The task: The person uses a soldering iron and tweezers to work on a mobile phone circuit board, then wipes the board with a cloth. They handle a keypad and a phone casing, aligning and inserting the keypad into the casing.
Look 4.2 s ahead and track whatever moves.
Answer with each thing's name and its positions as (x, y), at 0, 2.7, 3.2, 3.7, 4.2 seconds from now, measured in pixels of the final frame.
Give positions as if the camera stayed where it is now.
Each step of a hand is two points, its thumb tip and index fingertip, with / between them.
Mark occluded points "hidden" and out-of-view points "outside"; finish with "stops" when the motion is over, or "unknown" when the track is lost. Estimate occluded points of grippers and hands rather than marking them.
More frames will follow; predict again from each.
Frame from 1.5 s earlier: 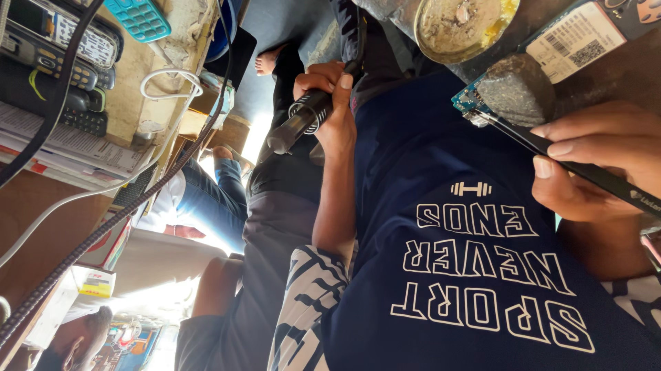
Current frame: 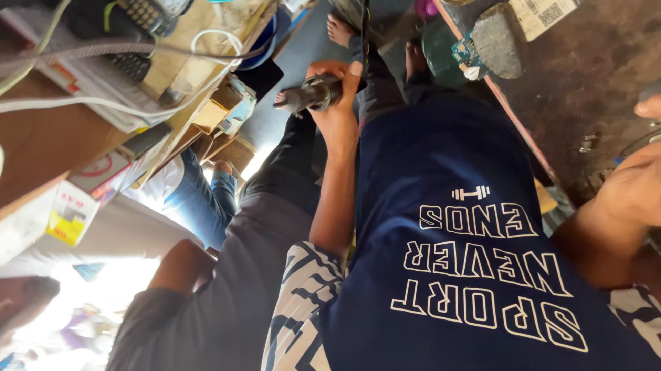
black tweezers: hidden (367, 11) (499, 70) (612, 121) (612, 121)
left hand: (359, 68)/(340, 76) (293, 98)/(293, 98) (501, 75)/(482, 7) (531, 118)/(547, 64) (529, 46)/outside
right hand: outside/(632, 146) outside (571, 78)/(614, 74) (582, 60)/(617, 65) (641, 145)/(650, 145)

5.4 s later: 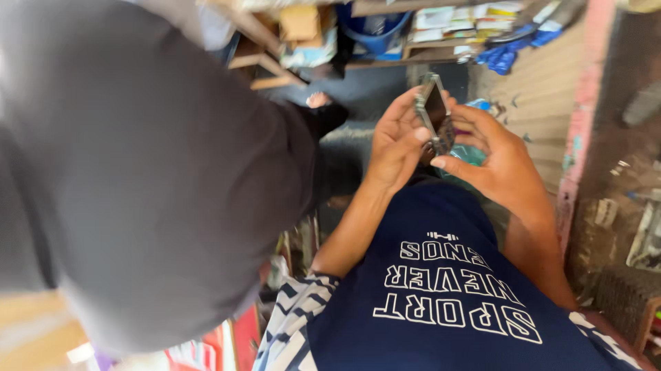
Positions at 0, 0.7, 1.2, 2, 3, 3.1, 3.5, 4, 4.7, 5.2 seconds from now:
phone circuit board with screen: (435, 115) (317, 287) (317, 327) outside outside outside outside outside outside outside
left hand: (428, 134)/(427, 93) (339, 321)/(284, 308) (334, 334)/(291, 337) outside outside outside outside outside outside outside
right hand: (438, 163)/(451, 106) (355, 274)/(315, 265) (346, 314)/(308, 311) outside outside outside outside outside outside outside

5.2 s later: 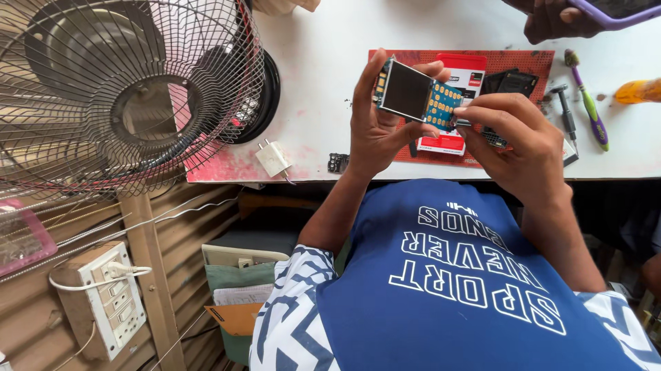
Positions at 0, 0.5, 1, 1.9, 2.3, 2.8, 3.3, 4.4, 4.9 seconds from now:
phone circuit board with screen: (417, 96) (432, 113) (436, 118) (430, 102) (421, 104) (403, 106) (368, 100) (366, 87) (379, 117)
black tweezers: (400, 121) (400, 121) (400, 121) (400, 121) (400, 121) (400, 121) (400, 121) (500, 128) (488, 180)
small silver metal piece: hidden hidden hidden hidden hidden hidden (405, 127) hidden (432, 129)
left hand: (432, 135)/(384, 56) (436, 149)/(418, 67) (436, 154)/(430, 73) (433, 142)/(423, 60) (426, 136)/(407, 60) (416, 140)/(377, 68) (388, 128)/(332, 78) (388, 110)/(323, 54) (406, 147)/(321, 95)
right hand: (461, 128)/(463, 113) (456, 151)/(454, 138) (456, 150)/(455, 137) (450, 145)/(454, 134) (447, 146)/(448, 128) (510, 139)/(516, 139) (417, 141)/(411, 129) (487, 128)/(484, 114) (462, 169)/(467, 155)

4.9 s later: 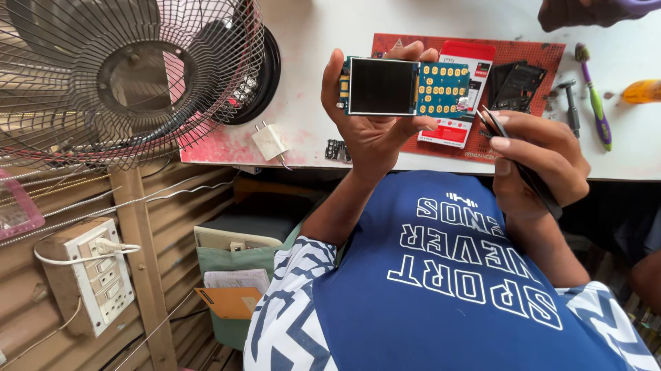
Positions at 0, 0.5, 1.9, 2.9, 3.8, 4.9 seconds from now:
phone circuit board with screen: (403, 88) (406, 97) (406, 84) (416, 103) (411, 110) (416, 110)
black tweezers: (522, 163) (513, 166) (523, 128) (535, 137) (534, 130) (530, 129)
small silver metal piece: (463, 103) (464, 111) (466, 97) (476, 94) (474, 90) (474, 96)
left hand: (430, 124)/(340, 59) (435, 134)/(344, 67) (433, 119)/(352, 61) (446, 134)/(366, 91) (443, 134)/(363, 110) (450, 135)/(369, 107)
right hand: (493, 150)/(499, 136) (484, 145)/(487, 143) (511, 118)/(509, 110) (513, 120)/(522, 112) (517, 120)/(521, 101) (517, 120)/(513, 108)

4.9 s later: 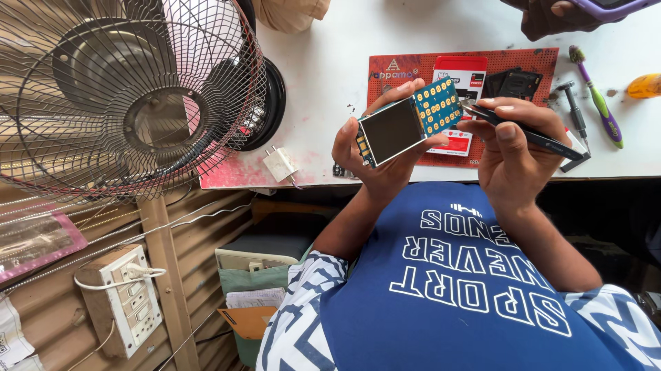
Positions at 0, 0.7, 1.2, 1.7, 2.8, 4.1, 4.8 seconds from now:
phone circuit board with screen: (407, 124) (383, 97) (355, 87) (348, 92) (403, 106) (436, 178) (429, 203)
black tweezers: (525, 133) (497, 129) (454, 110) (440, 91) hidden (399, 115) (399, 115)
small silver metal piece: (464, 105) (437, 121) (420, 117) hidden (422, 51) stops
left hand: (445, 144)/(360, 125) (406, 122)/(333, 89) (367, 107)/(306, 75) (365, 113)/(303, 80) (426, 109)/(400, 85) (455, 196)/(438, 145) (449, 220)/(428, 172)
right hand: (511, 125)/(506, 113) (477, 122)/(475, 113) (449, 95)/(433, 101) (424, 96)/(428, 86) (438, 143)/(431, 129) (564, 198)/(582, 194) (571, 175)/(582, 177)

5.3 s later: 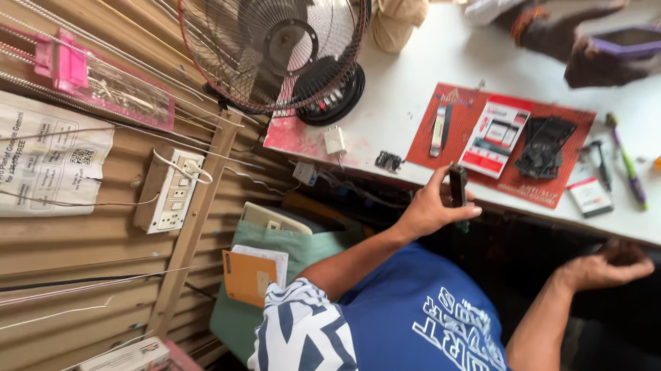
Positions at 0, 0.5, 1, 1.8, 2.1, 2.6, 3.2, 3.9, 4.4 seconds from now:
phone circuit board with screen: (459, 196) (451, 192) (454, 194) (466, 201) (466, 204) (464, 191) (491, 126) (502, 108) (501, 112)
white keypad membrane: hidden hidden (608, 255) (606, 248) (608, 248) (541, 261) (525, 164) (498, 129) (498, 126)
left hand: (476, 212)/(458, 168) (469, 208)/(447, 167) (473, 210)/(452, 170) (486, 218)/(466, 176) (487, 222)/(467, 179) (485, 206)/(468, 165) (475, 144)/(476, 99) (482, 140)/(481, 86) (483, 142)/(479, 87)
right hand: (626, 243)/(640, 244) (619, 233)/(636, 240) (605, 233)/(629, 238) (591, 232)/(622, 241) (601, 245)/(616, 251) (548, 267)/(558, 267) (531, 166)/(549, 161) (501, 136)/(510, 123) (497, 133)/(506, 118)

